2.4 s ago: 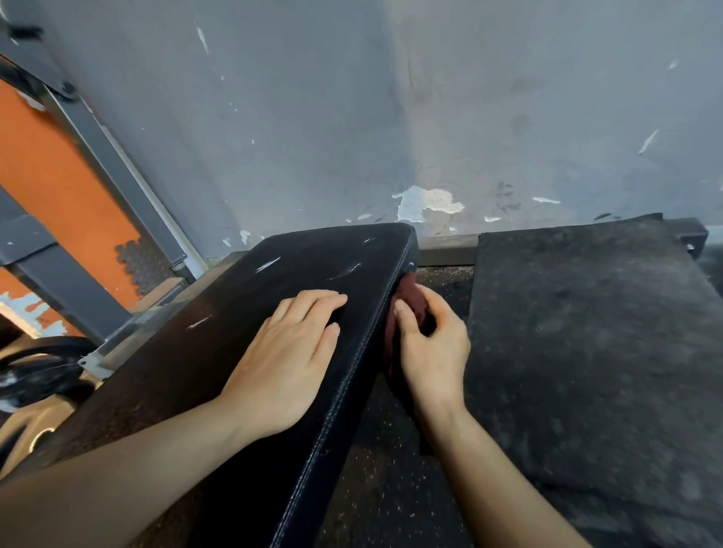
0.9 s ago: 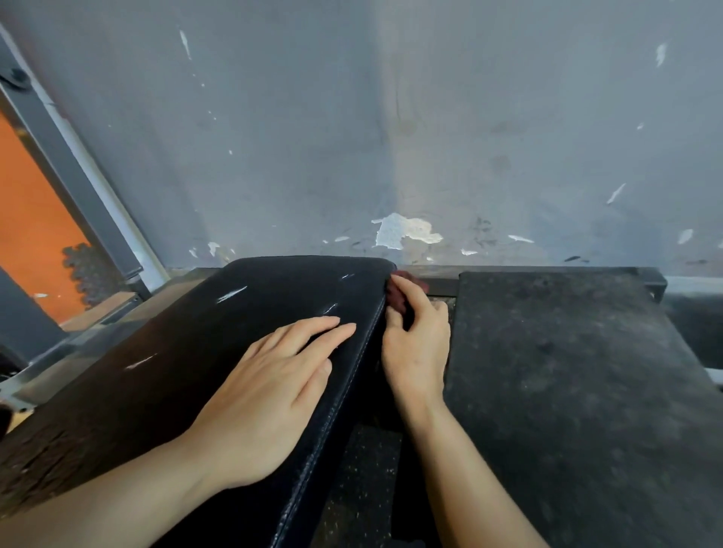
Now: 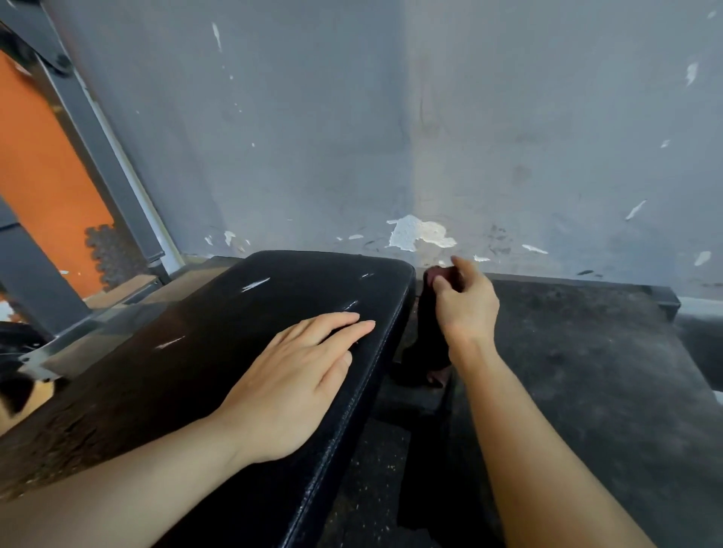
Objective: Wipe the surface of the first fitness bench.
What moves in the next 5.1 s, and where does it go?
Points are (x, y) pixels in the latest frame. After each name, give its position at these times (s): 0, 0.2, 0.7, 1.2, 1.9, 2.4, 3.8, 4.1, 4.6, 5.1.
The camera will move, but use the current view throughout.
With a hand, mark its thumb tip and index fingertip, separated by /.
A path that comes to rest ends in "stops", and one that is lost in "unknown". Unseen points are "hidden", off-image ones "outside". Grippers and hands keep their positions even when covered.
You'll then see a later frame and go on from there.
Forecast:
maroon cleaning cloth: (435, 305) (364, 271) (342, 273) (366, 261) (346, 289) (282, 335) (258, 362) (232, 364) (211, 363) (91, 418)
left hand: (345, 350)/(377, 312) (351, 341)/(367, 300) (346, 330)/(340, 283) (343, 331)/(338, 288) (269, 385)/(284, 344) (144, 476)/(212, 365) (58, 518)/(77, 421) outside/(53, 445) outside/(53, 442) outside/(54, 441)
right hand: (440, 276)/(448, 255) (349, 253)/(352, 238) (344, 284)/(350, 263) (376, 262)/(361, 250) (355, 293)/(340, 276) (281, 353)/(273, 326) (251, 396)/(259, 347) (235, 397)/(241, 336) (204, 388)/(225, 341) (86, 450)/(101, 395)

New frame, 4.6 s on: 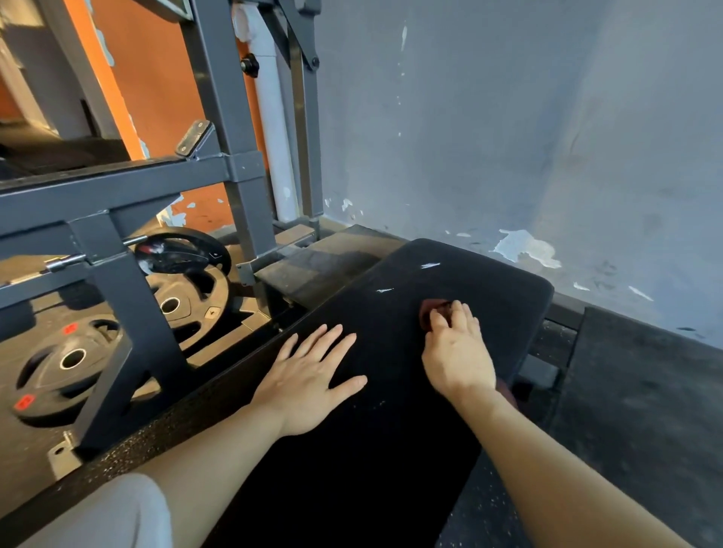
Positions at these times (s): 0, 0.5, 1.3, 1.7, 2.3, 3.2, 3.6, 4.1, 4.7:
maroon cleaning cloth: (435, 313) (377, 323) (287, 360) (283, 340) (329, 313) (293, 367) (366, 360) (356, 339) (377, 279)
left hand: (363, 375)/(354, 329) (360, 374)/(351, 328) (265, 427)/(268, 355) (265, 427)/(273, 354) (264, 426)/(272, 354) (177, 480)/(195, 423) (238, 462)/(252, 413) (316, 388)/(320, 348) (359, 327)/(354, 299)
right hand: (436, 326)/(440, 302) (381, 338)/(376, 312) (293, 387)/(291, 343) (290, 362)/(284, 326) (337, 328)/(331, 302) (298, 395)/(294, 352) (372, 387)/(369, 348) (365, 363)/(361, 331) (385, 288)/(377, 272)

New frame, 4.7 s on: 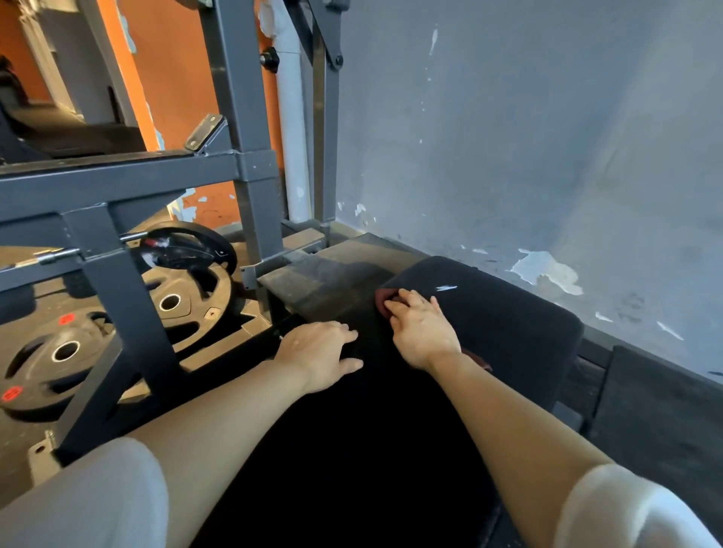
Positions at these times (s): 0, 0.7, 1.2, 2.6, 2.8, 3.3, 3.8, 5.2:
maroon cleaning cloth: (387, 301) (366, 295) (428, 275) (467, 272) (440, 280) (435, 266) (492, 270) (380, 352)
left hand: (364, 356)/(361, 321) (364, 356)/(364, 319) (398, 316)/(395, 292) (406, 313)/(418, 290) (406, 312)/(418, 289) (407, 311)/(417, 288) (407, 310)/(417, 287) (308, 433)/(314, 392)
right hand: (396, 312)/(388, 292) (384, 305)/(369, 289) (431, 284)/(420, 267) (471, 290)/(460, 282) (448, 295)/(437, 280) (439, 285)/(428, 267) (498, 288)/(485, 274) (363, 384)/(366, 345)

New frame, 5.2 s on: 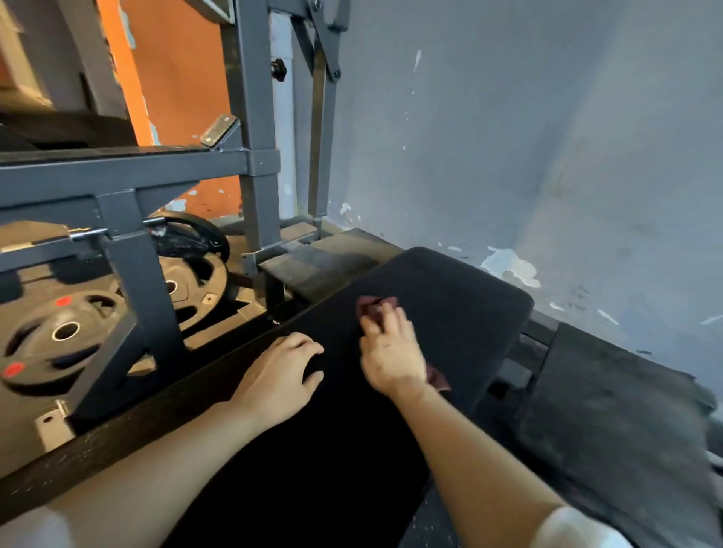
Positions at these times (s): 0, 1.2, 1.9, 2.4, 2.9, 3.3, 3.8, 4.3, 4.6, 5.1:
maroon cleaning cloth: (378, 313) (430, 312) (411, 260) (403, 285) (365, 352) (265, 489) outside hidden hidden hidden
left hand: (328, 366)/(330, 339) (381, 339)/(378, 308) (396, 330)/(398, 296) (374, 349)/(378, 322) (248, 495)/(259, 431) outside unknown
right hand: (366, 336)/(367, 309) (398, 326)/(396, 304) (392, 271)/(393, 260) (386, 301)/(379, 287) (346, 380)/(334, 355) outside/(219, 499) outside unknown

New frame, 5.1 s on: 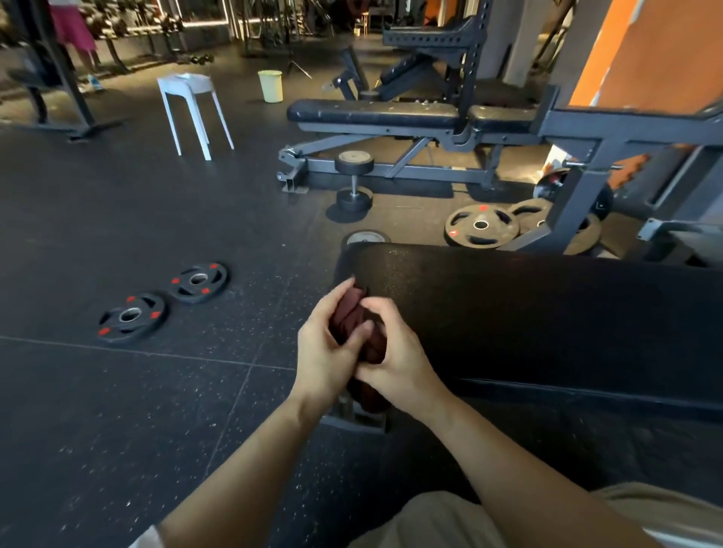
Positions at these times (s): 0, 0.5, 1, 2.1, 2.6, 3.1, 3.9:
maroon cleaning cloth: (358, 328) (344, 343) (336, 337) (309, 345) (305, 323) (307, 317) (312, 296)
left hand: (364, 327)/(355, 280) (341, 338)/(339, 316) (330, 333)/(331, 321) (316, 346)/(312, 327) (305, 322)/(312, 310) (317, 314)/(313, 302) (322, 294)/(315, 283)
right hand: (349, 363)/(355, 303) (351, 357)/(341, 328) (351, 360)/(342, 324) (332, 352)/(334, 311) (336, 352)/(337, 313) (334, 309)/(337, 285) (347, 289)/(342, 277)

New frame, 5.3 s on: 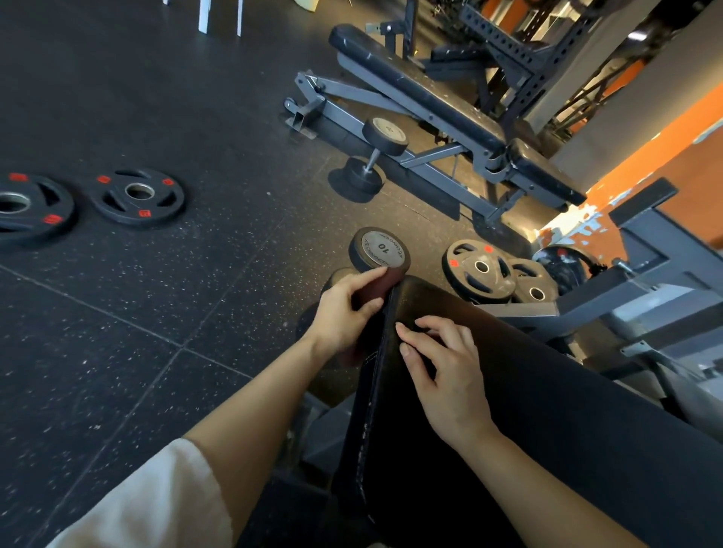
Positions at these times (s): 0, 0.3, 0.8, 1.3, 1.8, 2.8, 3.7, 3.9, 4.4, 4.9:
maroon cleaning cloth: (371, 294) (372, 294) (368, 308) (340, 439) (448, 424) (463, 361) (556, 436) (452, 354) (455, 258) (570, 330)
left hand: (378, 301)/(385, 267) (378, 295)/(387, 272) (379, 314)/(384, 296) (353, 404)/(371, 388) (486, 443)/(508, 384) (469, 389)/(476, 356) (450, 367)/(457, 355) (428, 336)/(443, 323) (452, 252)/(471, 259) (549, 322)/(585, 335)
right hand: (407, 347)/(397, 324) (405, 347)/(397, 324) (407, 345)/(398, 324) (422, 461)/(420, 418) (522, 470)/(509, 458) (499, 446)/(486, 425) (569, 437)/(576, 403) (453, 362)/(443, 339) (445, 260)/(466, 258) (510, 364)/(544, 401)

